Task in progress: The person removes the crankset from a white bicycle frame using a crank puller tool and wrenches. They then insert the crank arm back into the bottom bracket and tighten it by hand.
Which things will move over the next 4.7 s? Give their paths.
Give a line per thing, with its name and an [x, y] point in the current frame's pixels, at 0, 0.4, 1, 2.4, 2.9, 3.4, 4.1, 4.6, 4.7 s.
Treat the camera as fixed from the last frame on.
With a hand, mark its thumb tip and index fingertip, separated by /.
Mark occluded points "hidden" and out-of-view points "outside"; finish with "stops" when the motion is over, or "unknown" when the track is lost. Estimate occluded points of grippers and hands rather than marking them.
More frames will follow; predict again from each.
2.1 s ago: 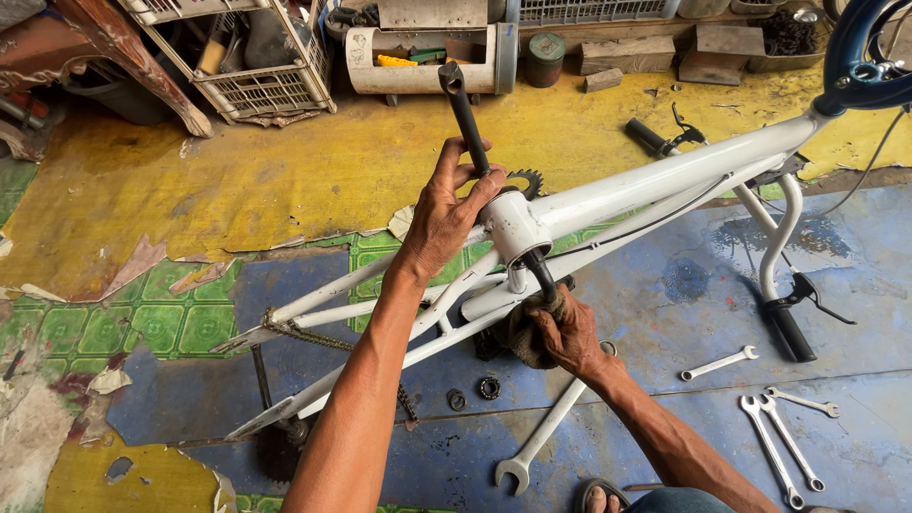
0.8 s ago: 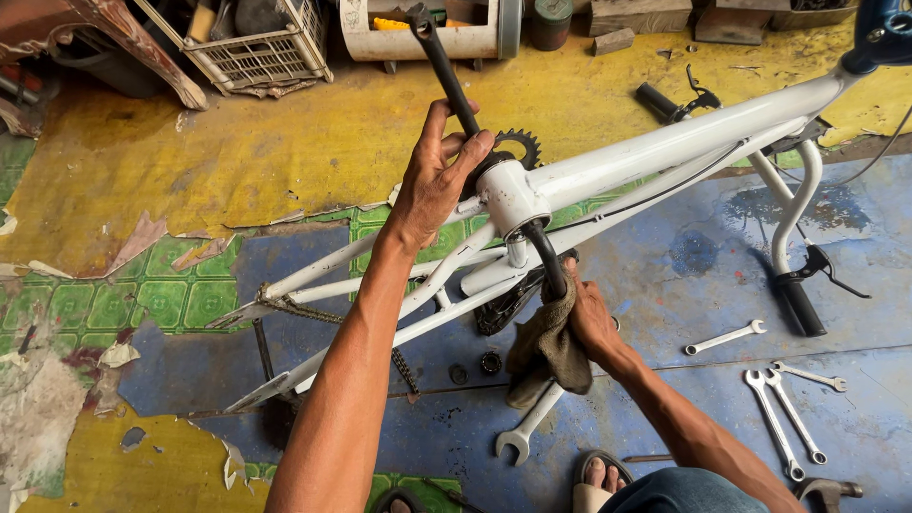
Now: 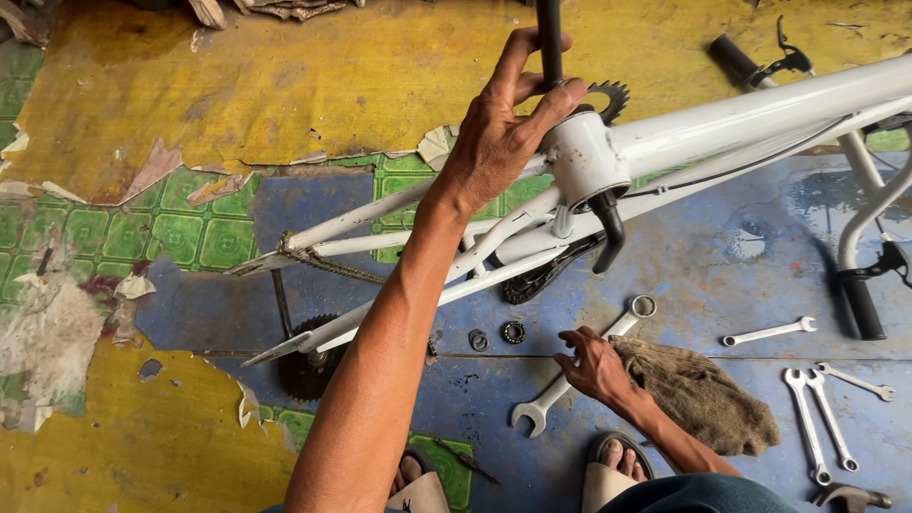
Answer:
dark-handled screwdriver: [466, 460] [466, 460] [466, 460] [462, 456] [553, 343] stops
left hand: [578, 93]/[563, 43] [582, 95]/[565, 42] [589, 97]/[570, 33] [591, 95]/[586, 60] [589, 93]/[572, 35] [582, 91]/[565, 33] [577, 89]/[562, 47] [576, 91]/[557, 33] [577, 90]/[561, 37]
right hand: [550, 352]/[556, 328] [533, 342]/[533, 317] [518, 347]/[516, 310] [497, 442]/[490, 421] [560, 347]/[566, 347] [566, 343]/[569, 345] [560, 341]/[561, 341] stops

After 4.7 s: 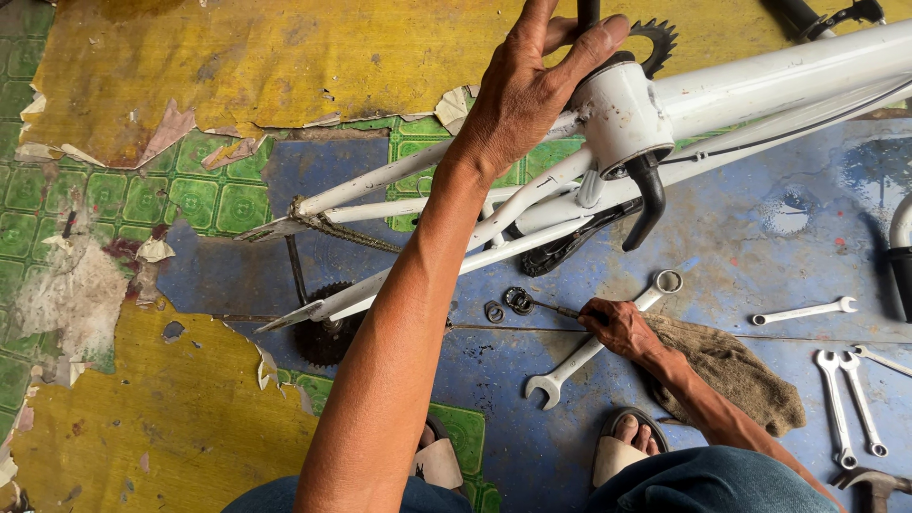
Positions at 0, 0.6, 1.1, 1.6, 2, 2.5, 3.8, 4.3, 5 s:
black one-piece crank with chainring: [643, 171] [644, 171] [640, 171] [635, 170] [633, 169] [631, 165] [633, 161] [632, 165] [609, 177]
dark-handled screwdriver: [573, 313] [559, 317] [550, 314] [551, 312] [565, 312] [642, 312] [677, 288] [717, 276] [825, 259]
caged ball bearing ring: [517, 299] [517, 298] [522, 295] [521, 290] [534, 286] [616, 280] [671, 279] [704, 263] [808, 244]
left hand: [614, 40]/outside [615, 40]/outside [610, 40]/outside [605, 37]/outside [601, 33]/outside [598, 28]/outside [592, 20]/outside [580, 33]/outside [561, 30]/[565, 28]
right hand: [571, 313]/[572, 312] [557, 317]/[560, 317] [552, 319]/[556, 315] [557, 323]/[558, 320] [576, 330]/[574, 328] [653, 334]/[650, 326] [680, 305]/[675, 300] [726, 298]/[721, 296] [834, 283]/[826, 278]

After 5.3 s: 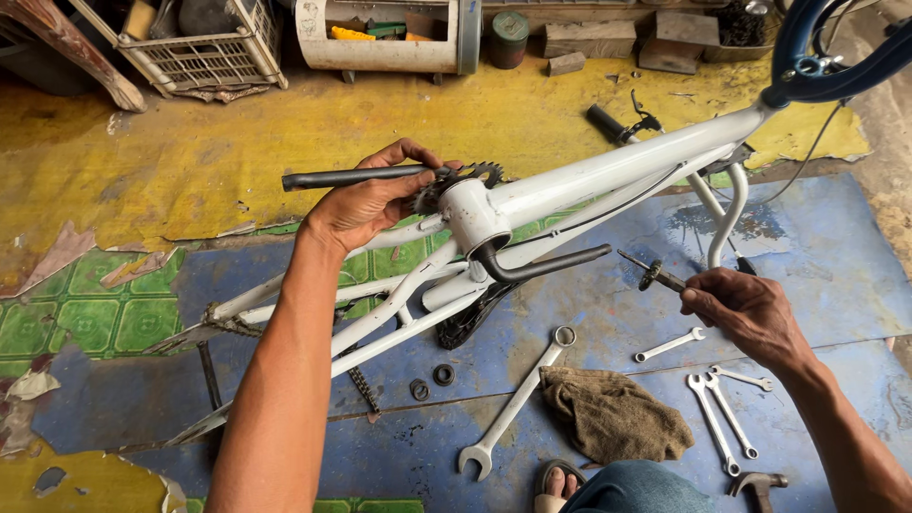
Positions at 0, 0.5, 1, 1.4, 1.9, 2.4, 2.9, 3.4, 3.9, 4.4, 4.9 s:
black one-piece crank with chainring: [487, 256] [483, 258] [473, 256] [455, 258] [477, 251] [487, 248] [490, 246] [498, 247] [507, 245] [523, 241] [523, 239]
dark-handled screwdriver: [668, 281] [670, 275] [659, 274] [667, 269] [679, 254] [712, 217] [701, 188] [654, 192] [574, 260] [559, 254] [547, 255]
caged ball bearing ring: [650, 275] [650, 268] [640, 265] [649, 262] [657, 247] [684, 213] [672, 190] [620, 204] [516, 265] [508, 243] [505, 242]
left hand: [430, 175]/[433, 163] [415, 195]/[441, 147] [393, 185]/[424, 173] [399, 190]/[408, 189] [424, 174]/[422, 183] [433, 175]/[435, 176] [438, 173]/[438, 172] [442, 173]/[441, 177] [450, 172]/[448, 171] [456, 169]/[457, 174] [455, 168]/[461, 172]
right hand: [688, 296]/[687, 297] [689, 290]/[684, 295] [680, 285]/[672, 292] [690, 284]/[680, 290] [700, 266]/[692, 269] [738, 233]/[727, 232] [730, 198]/[726, 202] [683, 194]/[682, 190] [602, 268]/[603, 264] [590, 267]/[591, 280] [572, 263]/[577, 278]

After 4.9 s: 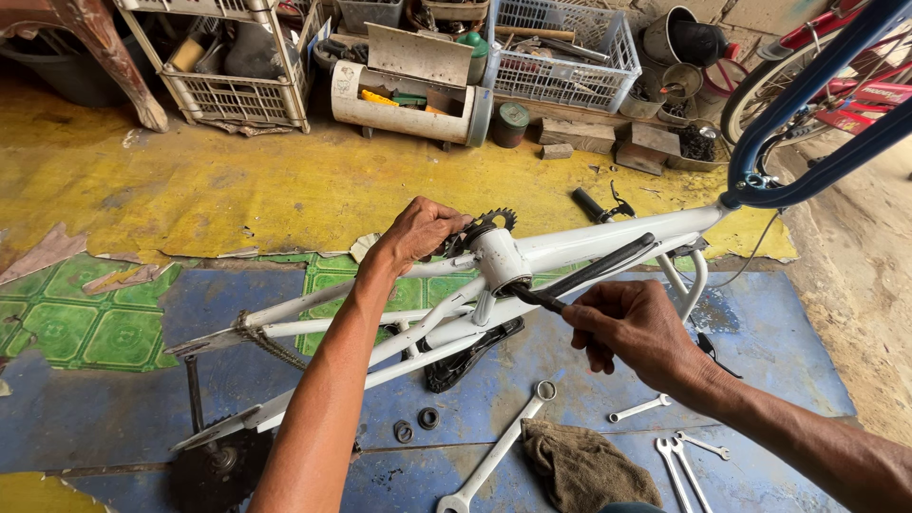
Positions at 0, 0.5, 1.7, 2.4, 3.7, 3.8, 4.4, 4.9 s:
dark-handled screwdriver: [550, 304] [586, 314] [556, 338] [547, 324] [544, 316] [541, 321] [569, 320] [564, 319]
right hand: [573, 312]/[574, 327] [603, 327]/[606, 332] [575, 357]/[572, 362] [564, 344]/[562, 352] [561, 337]/[563, 340] [557, 344]/[560, 344] [584, 350]/[589, 346] [578, 346]/[583, 344]

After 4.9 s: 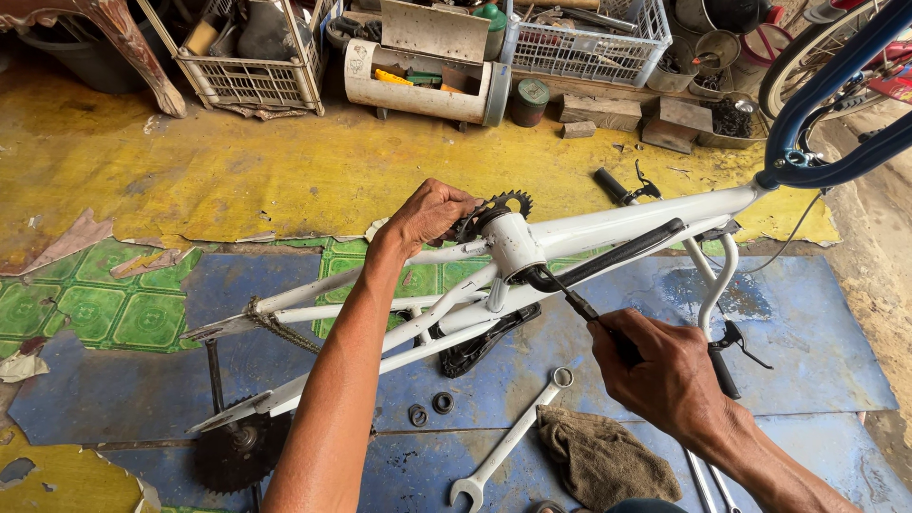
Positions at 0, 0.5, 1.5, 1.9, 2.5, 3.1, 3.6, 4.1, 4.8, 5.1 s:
dark-handled screwdriver: [581, 306] [579, 337] [565, 337] [551, 351] [486, 420] [478, 412] [466, 411] [457, 415] [525, 408] [554, 439]
dark metal bearing cone ring: [442, 402] [442, 402] [442, 402] [442, 402] [442, 402] [442, 402] [438, 398] [428, 397] [502, 389] [538, 413]
right hand: [596, 335]/[601, 333] [593, 362]/[594, 359] [580, 362]/[584, 355] [574, 373]/[571, 368] [482, 417]/[491, 423] [477, 408]/[480, 415] [462, 408]/[468, 412] [454, 412]/[455, 417] [542, 419]/[538, 427] [562, 450]/[558, 457]

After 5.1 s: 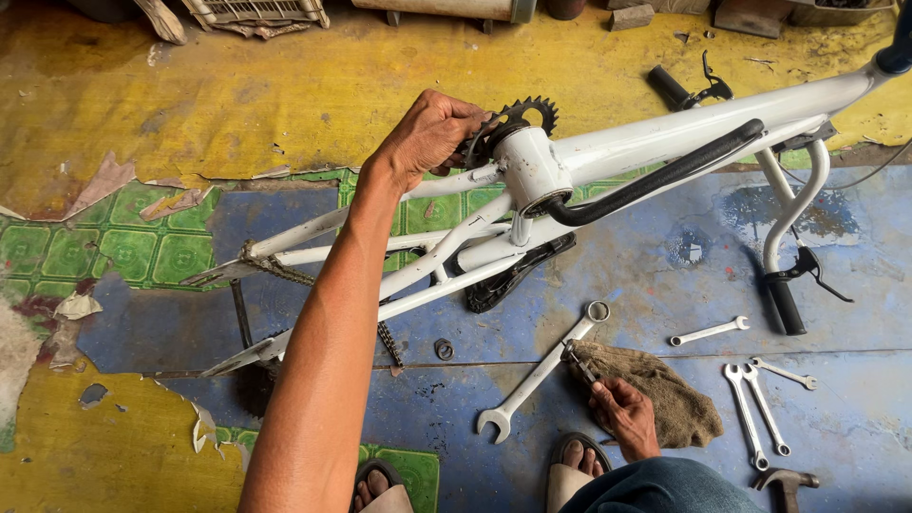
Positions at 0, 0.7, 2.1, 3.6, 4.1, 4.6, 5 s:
black one-piece crank with chainring: [557, 209] [554, 208] [556, 208] [532, 211] [536, 209] [538, 209] [544, 212]
dark-handled screwdriver: [587, 372] [529, 368] [525, 387] [775, 205] [798, 173] [811, 163] [818, 151]
dark metal bearing cone ring: [569, 349] [509, 346] [493, 371] [731, 158] [730, 141] [739, 139] [738, 129]
left hand: [493, 118]/[500, 129] [490, 117]/[492, 138] [493, 118]/[496, 134] [474, 127]/[480, 147] [476, 128]/[482, 146] [483, 125]/[488, 142] [487, 125]/[490, 142]
right hand: [595, 382]/[592, 389] [535, 373]/[534, 379] [530, 388]/[531, 387] [815, 225]/[797, 226] [840, 184]/[822, 187] [858, 165]/[836, 175] [862, 157]/[846, 175]

